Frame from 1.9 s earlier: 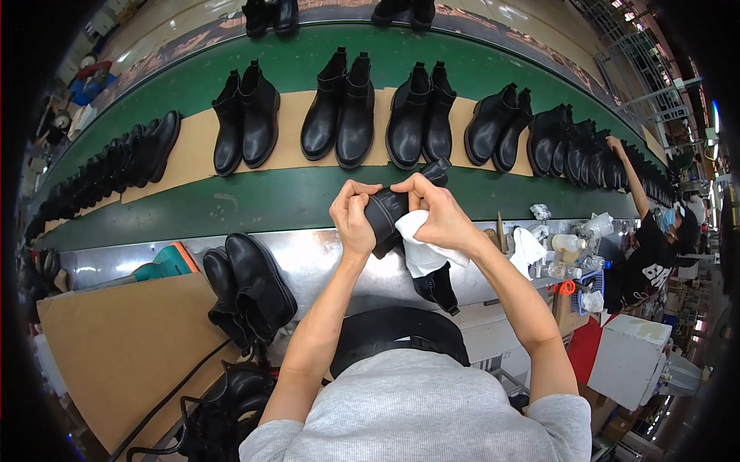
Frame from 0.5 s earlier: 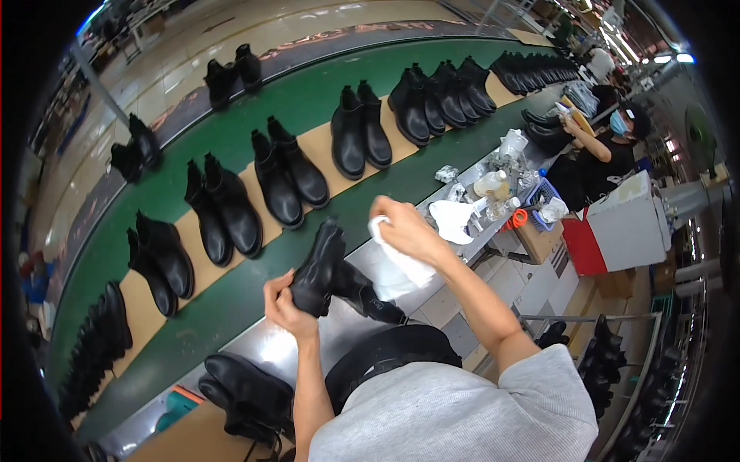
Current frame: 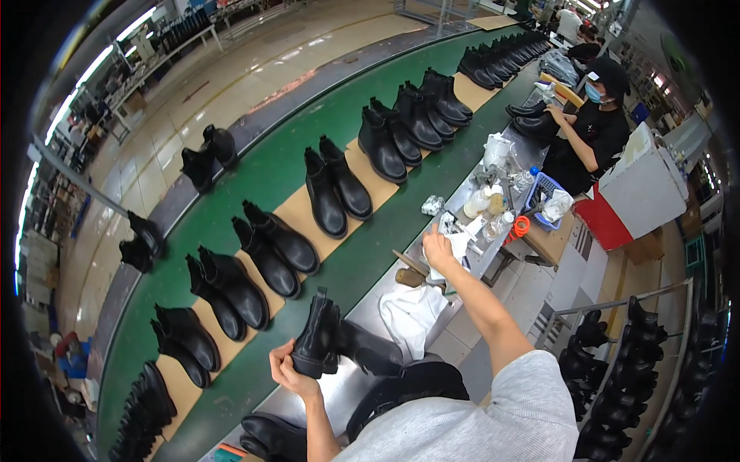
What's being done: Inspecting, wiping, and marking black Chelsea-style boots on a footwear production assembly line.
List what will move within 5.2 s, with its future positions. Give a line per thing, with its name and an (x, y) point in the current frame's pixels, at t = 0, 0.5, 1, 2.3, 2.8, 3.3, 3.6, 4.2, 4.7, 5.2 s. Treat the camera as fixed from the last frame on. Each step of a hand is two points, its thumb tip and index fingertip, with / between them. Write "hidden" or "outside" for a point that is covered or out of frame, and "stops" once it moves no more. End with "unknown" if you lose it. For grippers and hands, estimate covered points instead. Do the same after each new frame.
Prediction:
black Chelsea boot: (316, 337) (306, 337) (304, 340) (302, 343) (301, 343) (301, 339) (290, 342) (270, 352) (280, 372) (301, 395)
small white cloth: (453, 248) (450, 230) (473, 199) (383, 344) (354, 357) (330, 356) (318, 320) (295, 375) (445, 235) (455, 248)
left hand: (286, 359)/(292, 353) (271, 361)/(278, 352) (270, 363)/(277, 354) (292, 376)/(292, 365) (302, 377)/(301, 369) (292, 370)/(293, 361) (271, 371)/(275, 360) (262, 393)/(263, 379) (261, 409)/(262, 398) (287, 399)/(283, 392)
right hand: (431, 246)/(428, 237) (470, 228)/(469, 215) (470, 197)/(476, 180) (355, 338)/(362, 338) (319, 362)/(339, 356) (314, 346)/(322, 337) (300, 307)/(305, 299) (286, 356)/(285, 346) (436, 216)/(437, 216) (409, 253)/(413, 247)

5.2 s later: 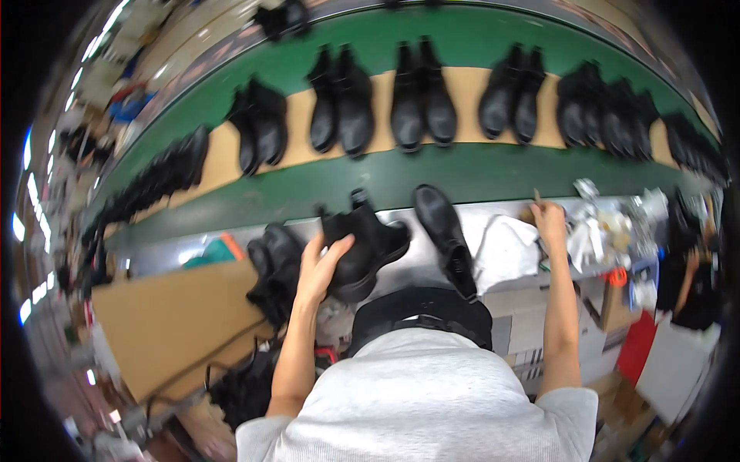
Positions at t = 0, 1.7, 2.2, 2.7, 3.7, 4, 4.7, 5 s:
thin wooden stick tool: (539, 206) (366, 258) (370, 264) (369, 269) (495, 201) (535, 202) (537, 232) (537, 232)
left hand: (347, 241)/(344, 229) (359, 231)/(365, 210) (361, 237)/(366, 214) (361, 244)/(363, 217) (359, 264)/(345, 231) (347, 290)/(347, 262) (369, 217)/(332, 183) (346, 209)/(322, 188)
right hand: (538, 207)/(545, 205) (373, 264)/(381, 260) (376, 266)/(384, 264) (381, 271)/(388, 272) (498, 220)/(493, 211) (532, 211)/(538, 206) (424, 229)/(450, 189) (450, 208)/(450, 199)

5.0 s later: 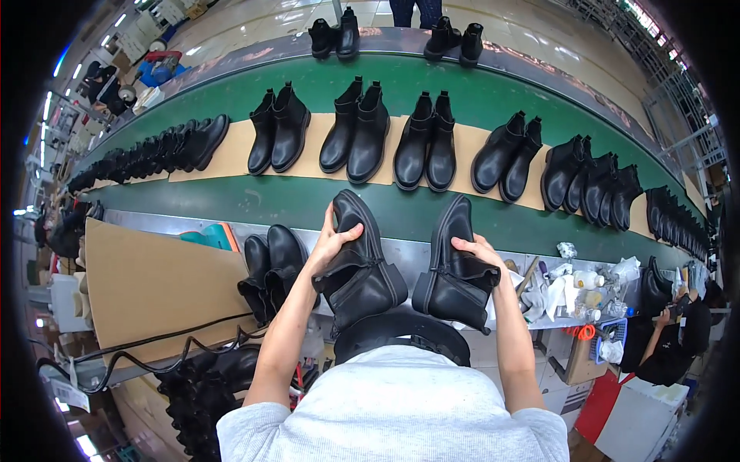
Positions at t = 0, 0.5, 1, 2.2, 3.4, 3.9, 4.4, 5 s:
black Chelsea boot: (358, 263) (364, 266) (346, 259) (202, 105) hidden (221, 133) stops
black Chelsea boot: (456, 266) (462, 270) (450, 268) (239, 105) hidden (237, 136) stops
black Chelsea boot: (289, 128) (289, 128) (289, 128) (289, 128) (252, 123) (383, 249) (399, 270) (390, 216)
black Chelsea boot: (262, 134) (262, 134) (262, 134) hidden (278, 137) (420, 256) (431, 250) (406, 247)
left hand: (365, 226)/(342, 204) (339, 225)/(385, 210) (361, 223)/(338, 189) (216, 144)/(215, 141) (253, 130)/(247, 123) (394, 284)/(396, 280) (347, 244)/(373, 262) (384, 244)/(401, 245)
right hand: (454, 245)/(453, 240) (458, 239)/(440, 216) (445, 240)/(442, 233) (442, 252)/(432, 286) (432, 264)/(423, 290) (427, 227)/(433, 211) (444, 259)/(431, 266) (462, 234)/(438, 236)

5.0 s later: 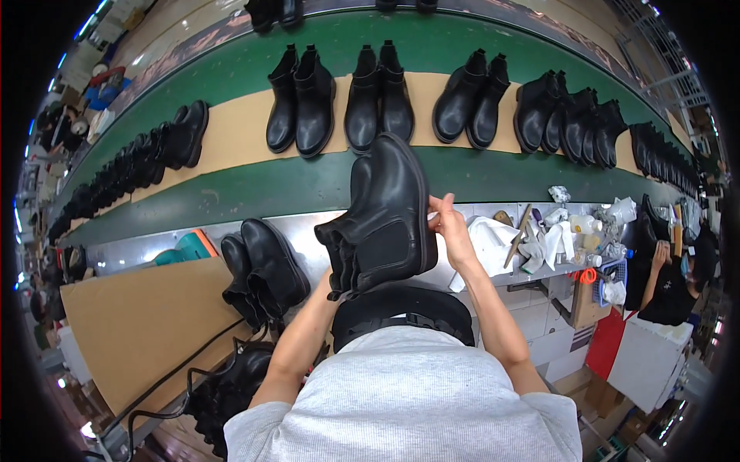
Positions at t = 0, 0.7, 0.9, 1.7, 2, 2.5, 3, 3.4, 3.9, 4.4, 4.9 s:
black Chelsea boot: (364, 185) (355, 208) (351, 225) (379, 221) (367, 224) (364, 243) (351, 234) (358, 226) (354, 209) (374, 241) (364, 247)
black Chelsea boot: (387, 219) (419, 206) (441, 217) (434, 209) (428, 223) stops
large white wiping cloth: (491, 246) (491, 246) (491, 246) (491, 246) (491, 246) (481, 255) (525, 242) (562, 283) (551, 285) (421, 290) (414, 285)
left hand: (362, 218)/(382, 215) (341, 224)/(353, 212) (363, 249)/(366, 233) (345, 219)/(344, 204) (346, 225)/(338, 205) (331, 239)/(335, 231) (358, 255)/(358, 239) (379, 227)/(380, 215) (360, 220)/(357, 206) (388, 259)/(379, 235) (399, 270)/(391, 245)
right hand: (448, 195)/(420, 198) (446, 195)/(432, 188) (452, 187)/(423, 192) (457, 196)/(452, 196) (443, 200)/(447, 204) (492, 228)/(492, 215) (551, 249)/(555, 239) (587, 264)/(588, 260) (577, 269)/(584, 257) (413, 262)/(420, 201) (397, 248)/(392, 214)

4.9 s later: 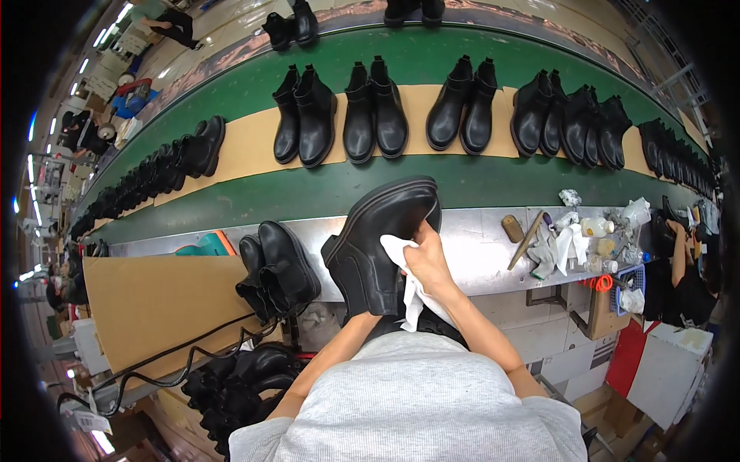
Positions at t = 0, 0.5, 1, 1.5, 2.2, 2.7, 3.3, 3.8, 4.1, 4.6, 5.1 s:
black Chelsea boot: (372, 246) (365, 234) (368, 235) (360, 209) (373, 227) (375, 231) (363, 229) (399, 244) (399, 244) hidden hidden
large white wiping cloth: (413, 277) (413, 285) (406, 273) (397, 226) (414, 235) (413, 249) (482, 256) (474, 234) (474, 234) (474, 234) hidden
small clear plastic bottle: (601, 264) (601, 264) (601, 264) (601, 264) (601, 264) (601, 264) (601, 264) (601, 264) (601, 264) (615, 281) (659, 370)
left hand: (404, 269)/(397, 245) (533, 256)/(542, 233) (525, 230)/(530, 210) (530, 180)/(531, 169) (391, 239)/(388, 226) (384, 251)/(384, 236) (357, 246)/(368, 242) (404, 226)/(390, 188) (567, 292)/(582, 257) (605, 285)/(612, 263) (644, 373)/(654, 360)
right hand: (400, 244)/(396, 213) (385, 244)/(390, 226) (387, 248)/(387, 216) (390, 214)/(395, 201) (402, 211)/(412, 206) (405, 226)/(412, 214) (493, 213)/(495, 196) (537, 298)/(549, 290) (555, 360)/(563, 357) (596, 402)/(600, 399) (663, 363)/(661, 370)

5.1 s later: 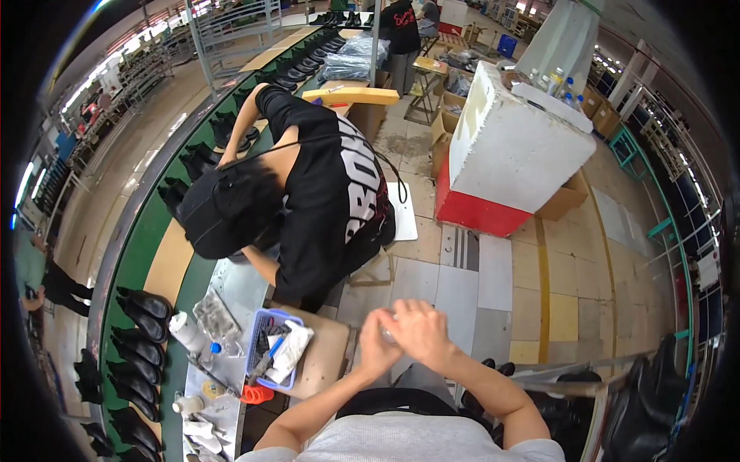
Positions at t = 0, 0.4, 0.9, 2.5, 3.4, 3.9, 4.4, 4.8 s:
small clear plastic bottle: (390, 333) (451, 239) (452, 165) (307, 139) stops
clear plastic bottle of liquid: hidden hidden (365, 76) (310, 108) (321, 111) (313, 121) stops
left hand: (407, 336)/(389, 312) (460, 258)/(453, 238) (457, 191)/(459, 179) (325, 125)/(309, 135) (335, 116)/(325, 124) (327, 133)/(321, 144) stops
right hand: (383, 317)/(402, 315) (450, 225)/(462, 227) (468, 154)/(460, 150) (309, 106)/(307, 102) (323, 92)/(318, 92) (323, 96)/(314, 95) stops

